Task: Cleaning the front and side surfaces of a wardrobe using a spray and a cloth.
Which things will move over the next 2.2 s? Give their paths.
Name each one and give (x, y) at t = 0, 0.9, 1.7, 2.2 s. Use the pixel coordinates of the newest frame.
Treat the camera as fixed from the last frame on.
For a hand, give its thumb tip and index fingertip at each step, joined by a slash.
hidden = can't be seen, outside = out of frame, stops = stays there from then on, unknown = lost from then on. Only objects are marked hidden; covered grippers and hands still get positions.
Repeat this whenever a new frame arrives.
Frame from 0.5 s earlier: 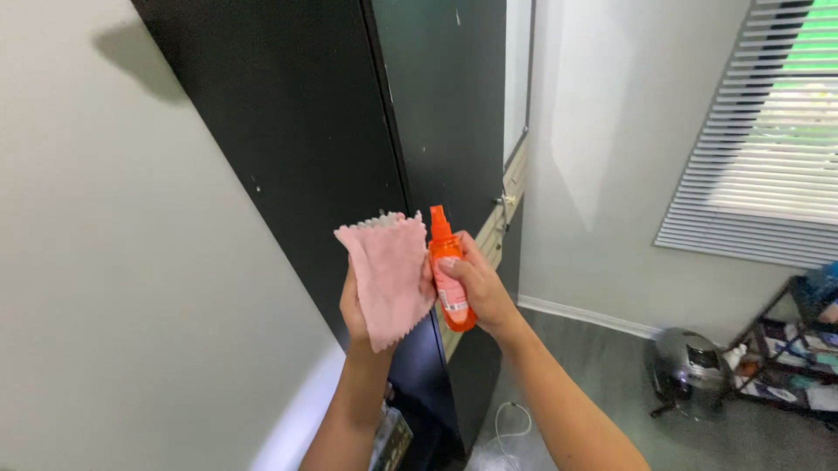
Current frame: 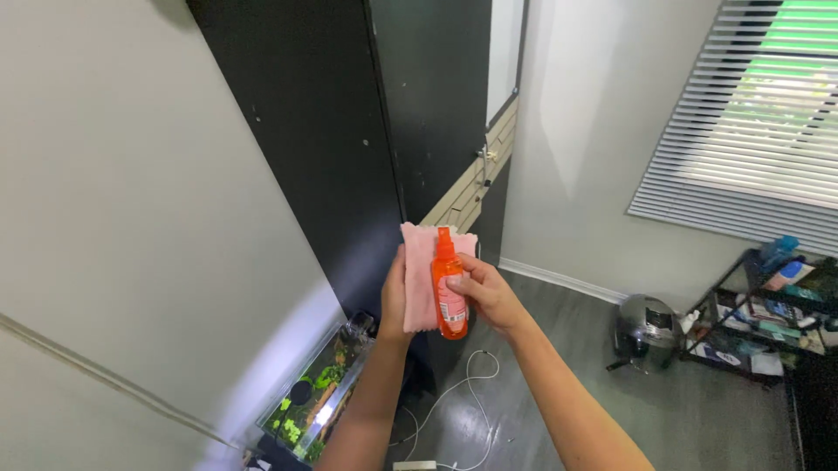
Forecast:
pink cloth: (423, 275) (573, 259) (526, 211) (498, 188)
orange spray bottle: (449, 287) (550, 282) (513, 227) (488, 214)
left hand: (402, 248)/(429, 238) (533, 251)/(540, 246) (534, 219)/(506, 183) (503, 209)/(474, 169)
right hand: (451, 279)/(435, 262) (587, 240)/(570, 231) (543, 200)/(519, 196) (519, 173)/(490, 174)

